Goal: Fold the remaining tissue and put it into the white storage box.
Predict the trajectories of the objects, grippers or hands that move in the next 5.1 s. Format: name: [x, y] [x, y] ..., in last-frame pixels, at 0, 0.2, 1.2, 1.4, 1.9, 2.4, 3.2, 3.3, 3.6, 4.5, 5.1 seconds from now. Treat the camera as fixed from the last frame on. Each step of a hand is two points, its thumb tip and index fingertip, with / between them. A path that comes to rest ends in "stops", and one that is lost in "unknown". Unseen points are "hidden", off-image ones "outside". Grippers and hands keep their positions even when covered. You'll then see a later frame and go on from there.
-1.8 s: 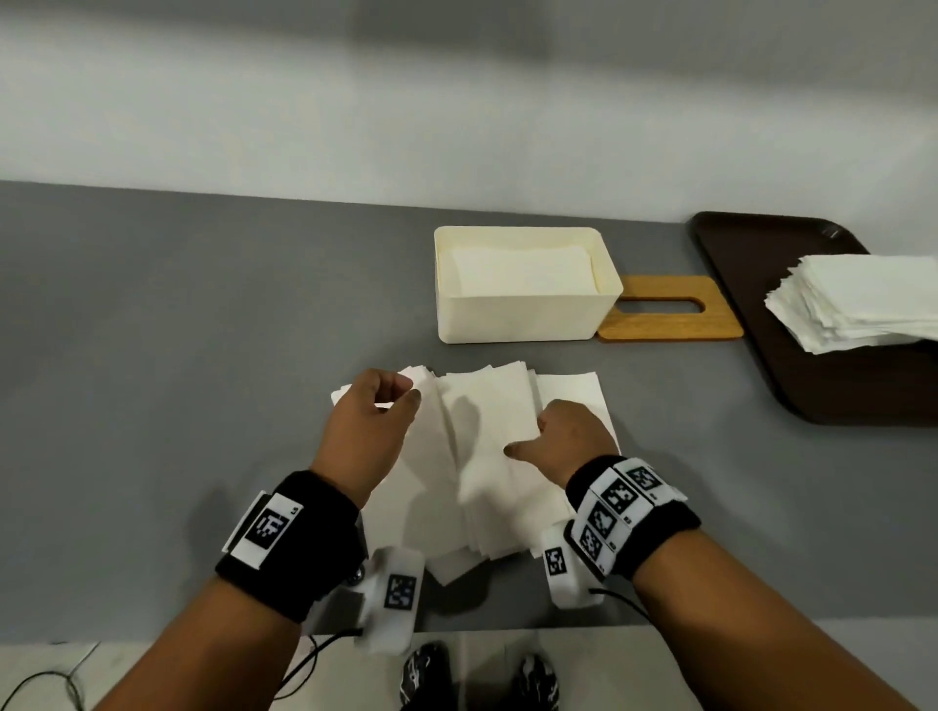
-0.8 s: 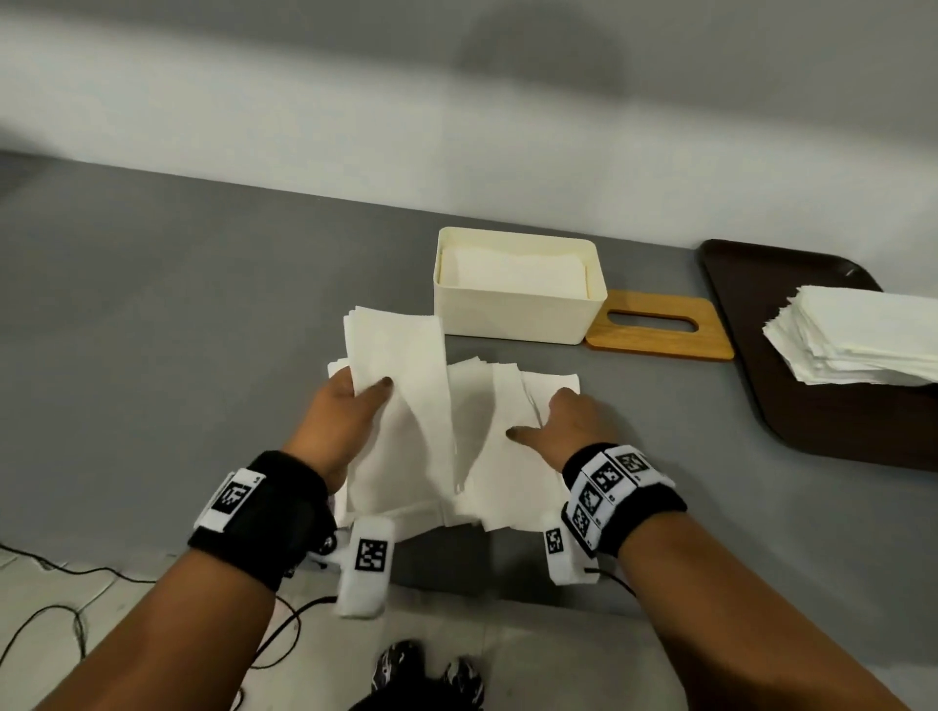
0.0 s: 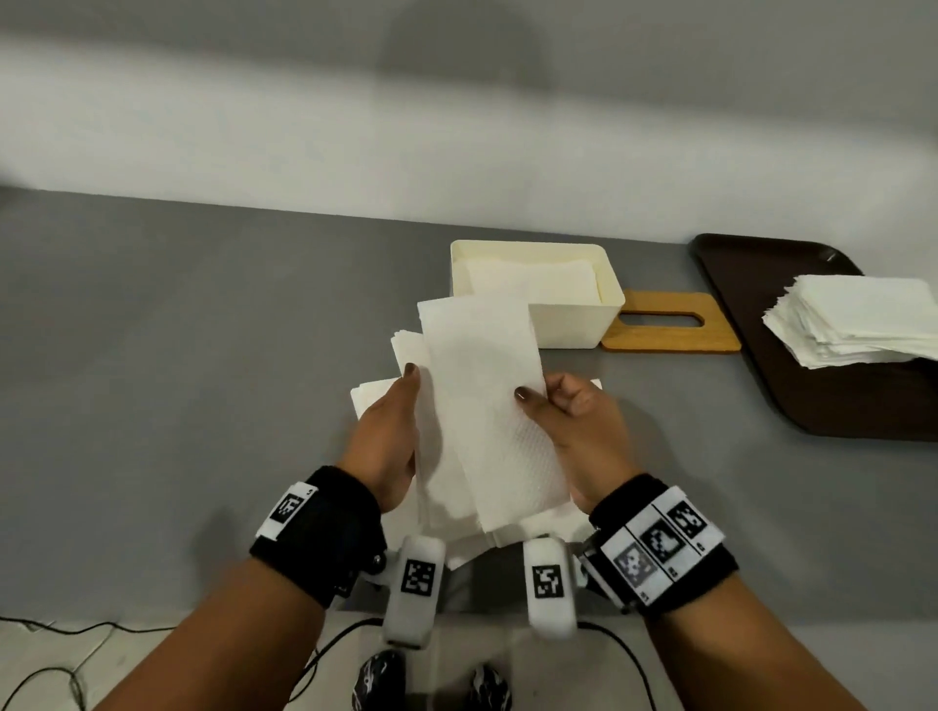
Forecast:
stack of folded white tissues: [481, 413] [462, 424] [432, 431] [439, 430] [474, 412] [413, 414] [396, 412] [407, 416] [485, 396] [472, 407] [475, 404]
left hand: [428, 368]/[446, 379] [415, 356]/[456, 373] [417, 373]/[432, 362] [412, 362]/[429, 357] [425, 343]/[465, 362] [394, 362]/[413, 357] [376, 358]/[396, 352] [386, 359]/[406, 354] [424, 333]/[456, 351] [424, 345]/[465, 358] [425, 340]/[466, 354]
right hand: [518, 391]/[518, 390] [494, 409]/[496, 414] [598, 436]/[607, 439] [645, 391]/[647, 396] [508, 404]/[503, 403] [521, 440]/[550, 436] [585, 411]/[588, 419] [593, 405]/[589, 408] [526, 391]/[523, 385] [517, 376]/[527, 365] [521, 365]/[526, 363]

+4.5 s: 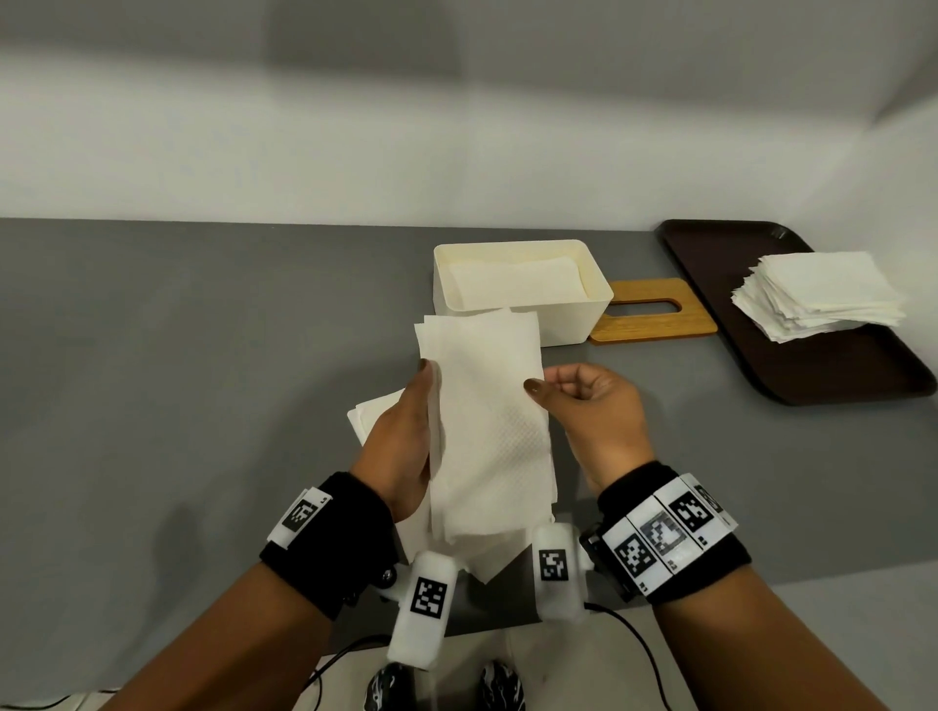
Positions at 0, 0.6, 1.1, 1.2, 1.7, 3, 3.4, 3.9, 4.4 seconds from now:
stack of folded white tissues: [488, 422] [490, 418] [465, 405] [459, 403] [459, 410] [514, 375] [544, 269] [515, 271] [514, 277]
left hand: [431, 362]/[472, 371] [432, 357]/[473, 367] [423, 355]/[444, 354] [415, 350]/[437, 350] [424, 365]/[439, 360] [439, 363]/[432, 357] [427, 292]/[431, 297] [447, 299]/[443, 297] [419, 308]/[423, 316]
right hand: [528, 385]/[539, 373] [531, 373]/[538, 372] [544, 416]/[544, 413] [535, 428]/[537, 423] [535, 412]/[523, 430] [581, 397]/[571, 373] [616, 279]/[613, 270] [568, 266]/[566, 257] [559, 279]/[566, 284]

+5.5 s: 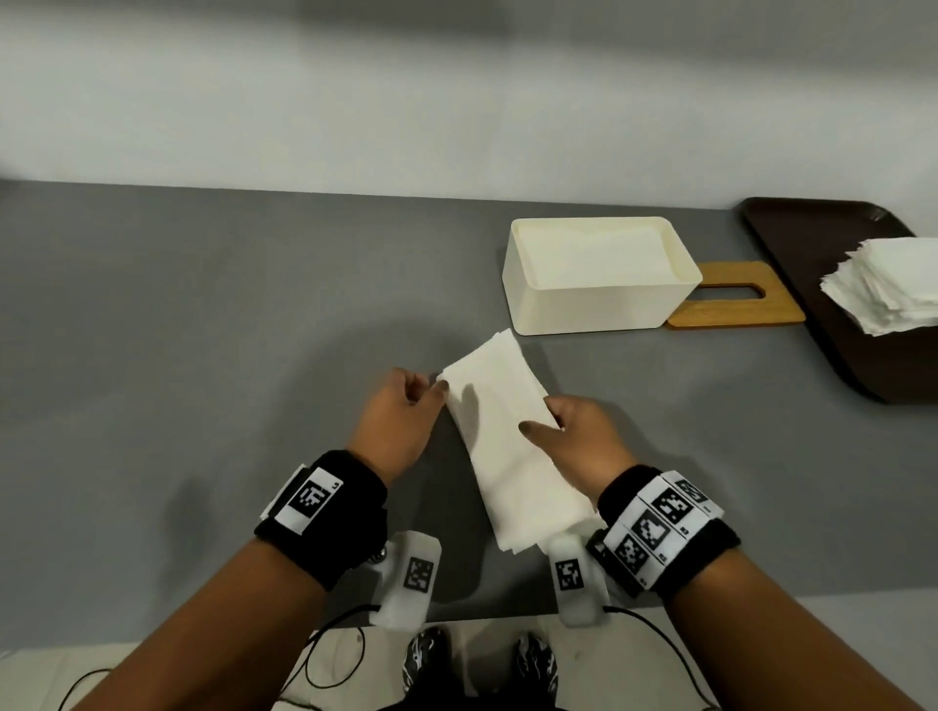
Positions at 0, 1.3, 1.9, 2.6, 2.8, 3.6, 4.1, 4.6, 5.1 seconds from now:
stack of folded white tissues: [513, 443] [415, 387] [494, 399] [510, 410] [512, 414] [532, 389] [557, 346] [639, 264] [624, 238]
left hand: [445, 377]/[430, 392] [383, 341]/[404, 338] [434, 317]/[478, 342] [487, 357]/[512, 357] [470, 338]/[505, 350] [495, 329]/[526, 330] [553, 290]/[560, 282] [610, 233]/[598, 228] [555, 231]/[549, 238]
right hand: [521, 423]/[521, 427] [555, 415]/[558, 411] [517, 384]/[516, 374] [530, 352]/[542, 325] [535, 346]/[540, 348] [601, 293]/[588, 306] [577, 412]/[574, 390] [750, 271]/[737, 259] [732, 227]/[727, 217]

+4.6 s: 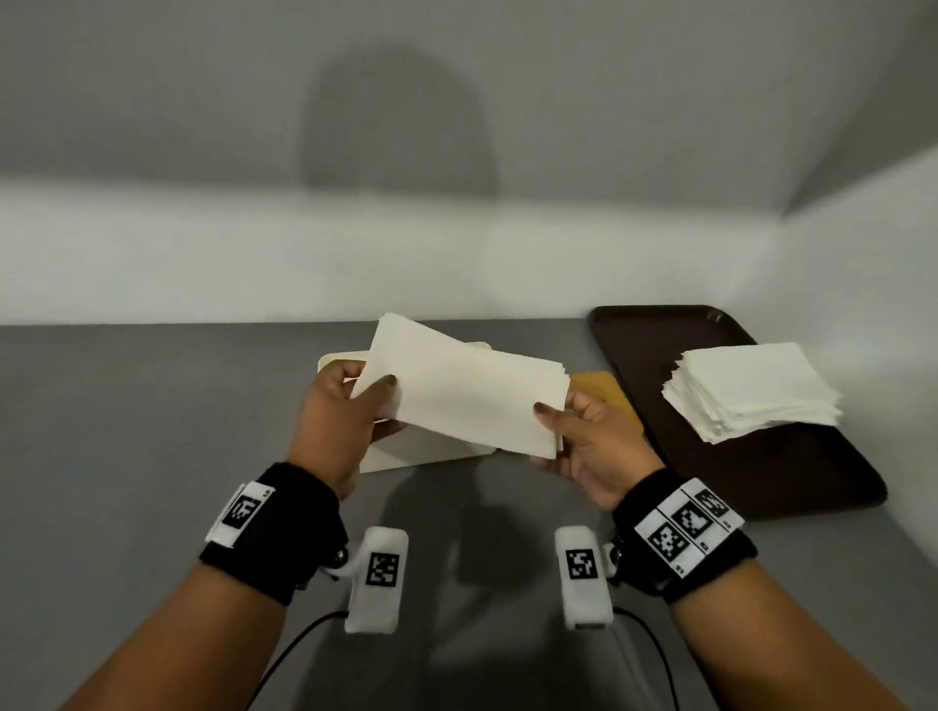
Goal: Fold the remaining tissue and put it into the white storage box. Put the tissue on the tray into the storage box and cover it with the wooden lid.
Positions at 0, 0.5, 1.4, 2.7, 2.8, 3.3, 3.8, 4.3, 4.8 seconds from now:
stack of folded white tissues: [466, 388] [460, 359] [392, 398] [350, 406] [350, 406] [350, 406] [350, 406] [350, 406] hidden
bunch of white tissues: hidden hidden hidden [738, 387] [738, 387] [721, 380] [745, 364] [636, 320] [432, 367]
left hand: [388, 378]/[380, 371] [344, 373]/[343, 379] [307, 410]/[317, 400] [681, 349]/[675, 355] [698, 351]/[693, 359] [717, 366]/[697, 354] [768, 339]/[747, 322] [636, 286]/[633, 280] [385, 349]/[376, 352]
right hand: [535, 408]/[530, 393] [533, 356]/[531, 345] [452, 383]/[451, 353] [759, 373]/[747, 359] [773, 374]/[759, 354] [758, 386]/[743, 347] [777, 352]/[789, 352] [723, 330]/[705, 319] [508, 358]/[518, 354]

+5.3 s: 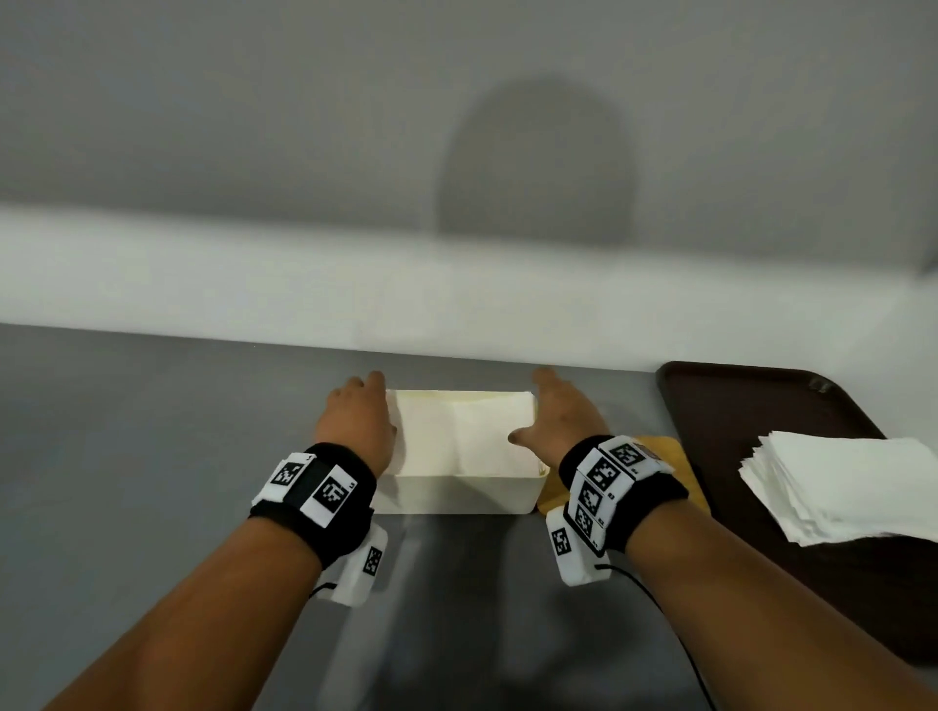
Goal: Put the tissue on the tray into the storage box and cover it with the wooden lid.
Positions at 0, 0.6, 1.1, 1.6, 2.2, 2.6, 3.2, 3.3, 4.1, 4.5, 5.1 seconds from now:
bunch of white tissues: [459, 434] [460, 434] [393, 434] [393, 434] [393, 434] [393, 434] hidden hidden hidden hidden hidden
bunch of white tissues: [850, 479] [850, 479] [850, 479] [859, 483] [901, 447] [832, 411] [467, 400] [453, 412] [452, 433] stops
left hand: [390, 423]/[378, 388] [440, 438]/[426, 411] [702, 393]/[682, 389] [817, 462]/[789, 434] [883, 437]/[851, 408] [768, 385]/[754, 367] [403, 377]/[396, 392] [389, 392]/[375, 411] [375, 398]/[376, 392] [419, 457]/[423, 406] [368, 405]/[357, 406]
right hand: [510, 434]/[527, 391] [484, 457]/[488, 423] [796, 423]/[783, 396] [877, 504]/[846, 428] [893, 440]/[906, 438] [861, 401]/[873, 406] [520, 400]/[525, 380] [504, 410]/[510, 389] [516, 397]/[532, 401] [483, 468]/[476, 411] [535, 426]/[550, 441]

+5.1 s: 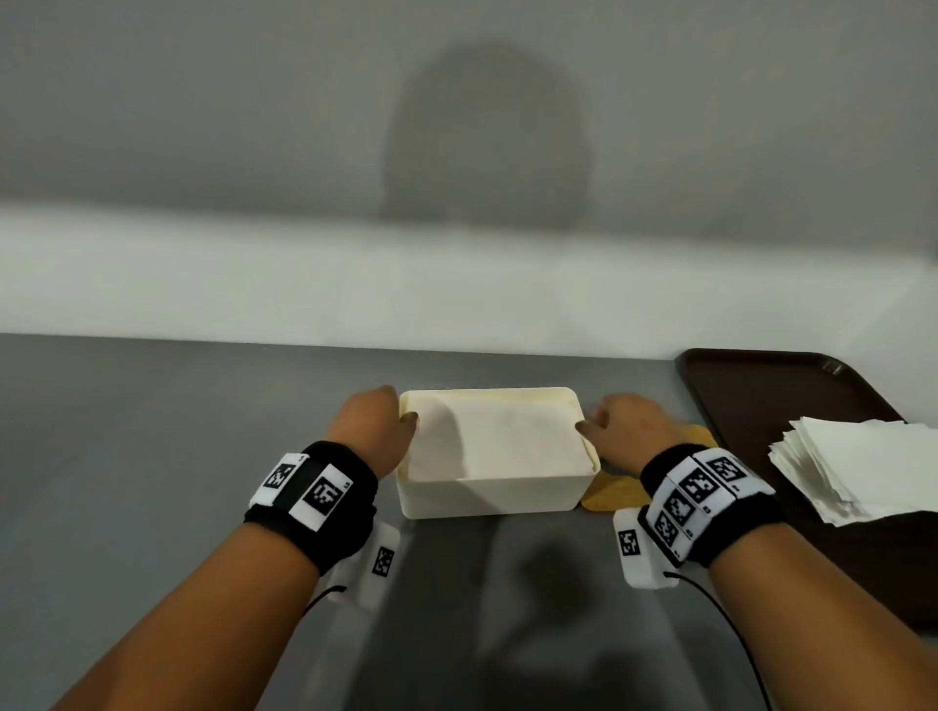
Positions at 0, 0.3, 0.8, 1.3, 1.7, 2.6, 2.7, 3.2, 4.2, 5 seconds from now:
slotted wooden lid: [623, 481] [623, 481] [668, 460] [621, 388] [527, 407] [498, 427] stops
left hand: [407, 408]/[394, 410] [398, 409]/[395, 409] [435, 396]/[413, 389] [493, 366]/[492, 390] [444, 385]/[436, 385] [427, 419]/[400, 414] [431, 416]/[398, 393] [465, 415]/[447, 378] [481, 434]/[477, 436] [487, 426]/[485, 436]
right hand: [581, 423]/[598, 438] [590, 431]/[598, 462] [639, 502]/[629, 467] [581, 445]/[573, 397] [585, 399]/[604, 375] [572, 417]/[584, 429] [571, 416]/[580, 408] [518, 418]/[529, 378] [502, 444]/[502, 436] [515, 419]/[507, 427]

